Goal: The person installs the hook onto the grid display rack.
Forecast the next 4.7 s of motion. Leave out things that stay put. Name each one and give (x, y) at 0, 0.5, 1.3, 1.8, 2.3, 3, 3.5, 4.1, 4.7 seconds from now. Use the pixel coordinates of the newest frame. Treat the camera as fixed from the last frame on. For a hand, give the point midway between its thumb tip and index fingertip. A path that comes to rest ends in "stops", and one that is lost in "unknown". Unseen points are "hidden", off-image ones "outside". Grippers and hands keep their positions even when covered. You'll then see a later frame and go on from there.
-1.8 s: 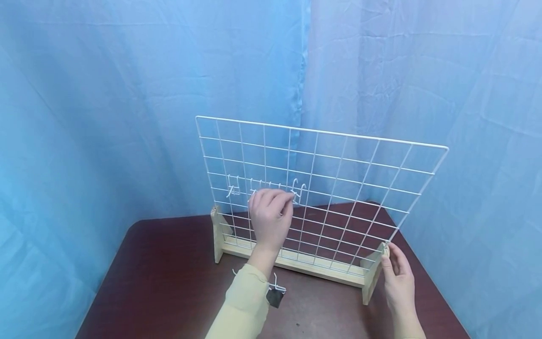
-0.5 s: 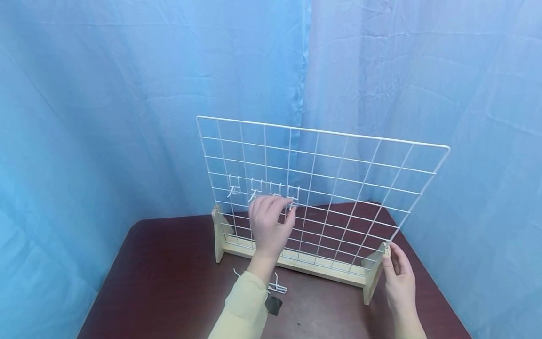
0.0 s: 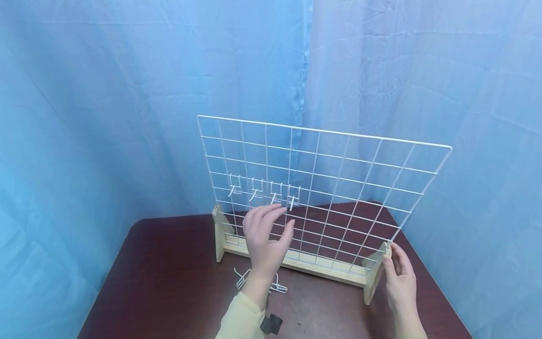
left hand: (293, 213) (270, 232) (241, 251) (237, 261) (239, 262) (243, 265) (242, 267) (242, 269) (245, 275)

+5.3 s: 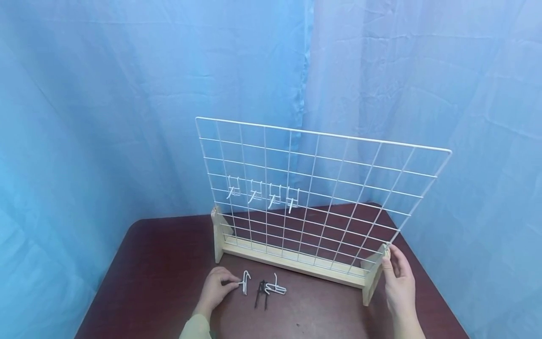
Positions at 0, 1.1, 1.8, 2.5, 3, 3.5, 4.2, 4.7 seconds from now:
white wire hook: (244, 282) (239, 275) (236, 271) (244, 256) (253, 246) (271, 243) (303, 231) (316, 216)
left hand: (244, 280) (238, 276) (236, 272) (244, 259) (253, 249) (269, 247) (299, 234) (313, 219)

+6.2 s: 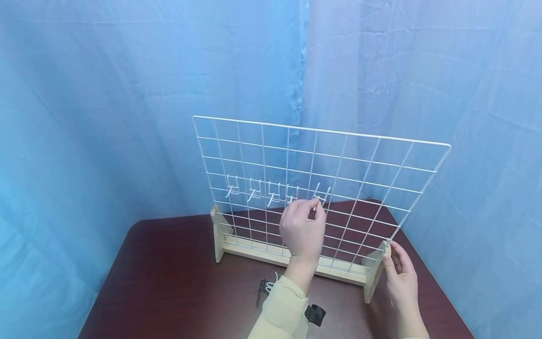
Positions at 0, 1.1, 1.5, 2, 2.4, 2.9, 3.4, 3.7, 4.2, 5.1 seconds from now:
left hand: (321, 201) (324, 214) (324, 222) (322, 238) (317, 249) (310, 260) (294, 263) (284, 262) (270, 265) (268, 277)

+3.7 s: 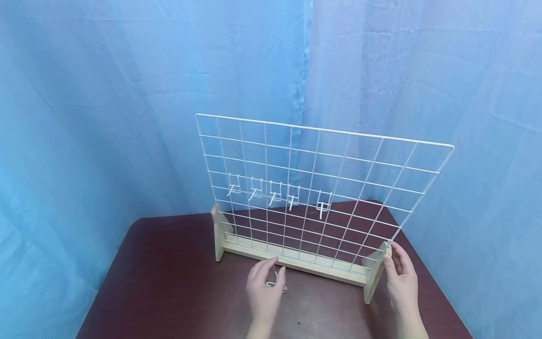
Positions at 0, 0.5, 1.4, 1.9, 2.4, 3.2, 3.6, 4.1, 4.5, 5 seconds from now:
black wire hook: (263, 290) (263, 290) (263, 290) (263, 290) (260, 292) (255, 271) (251, 254) (243, 240) (239, 231) (234, 223)
left hand: (285, 261) (270, 264) (268, 276) (269, 277) (264, 275) (250, 258) (242, 247) (233, 234) (226, 229) (216, 226)

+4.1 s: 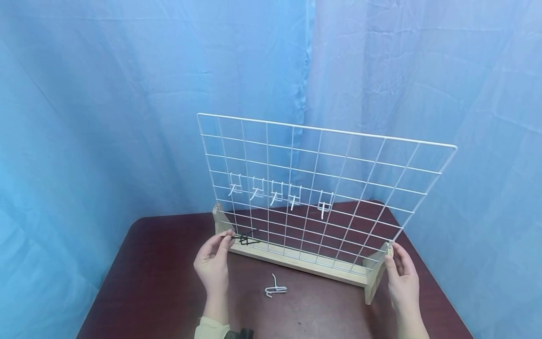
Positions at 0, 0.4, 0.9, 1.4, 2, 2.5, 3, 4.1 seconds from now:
black wire hook: (244, 239) (240, 231) (235, 223) (236, 213) (239, 210) (238, 215) stops
left hand: (234, 233) (227, 229) (218, 225) (224, 220) (228, 219) (233, 225) (236, 236) (264, 256)

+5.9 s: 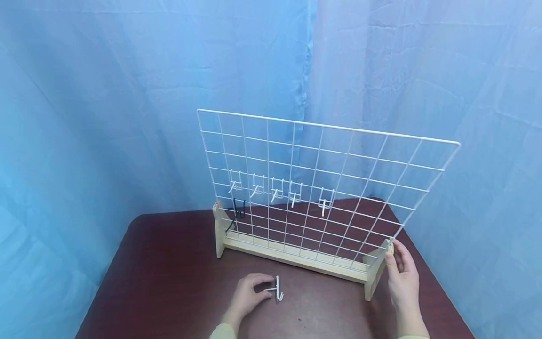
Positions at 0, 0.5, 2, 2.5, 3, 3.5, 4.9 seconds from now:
white wire hook: (277, 289) (276, 288) (278, 276) (274, 264) (262, 253) (260, 237) (260, 212)
left hand: (278, 284) (276, 286) (278, 277) (274, 266) (262, 257) (260, 242) (261, 215)

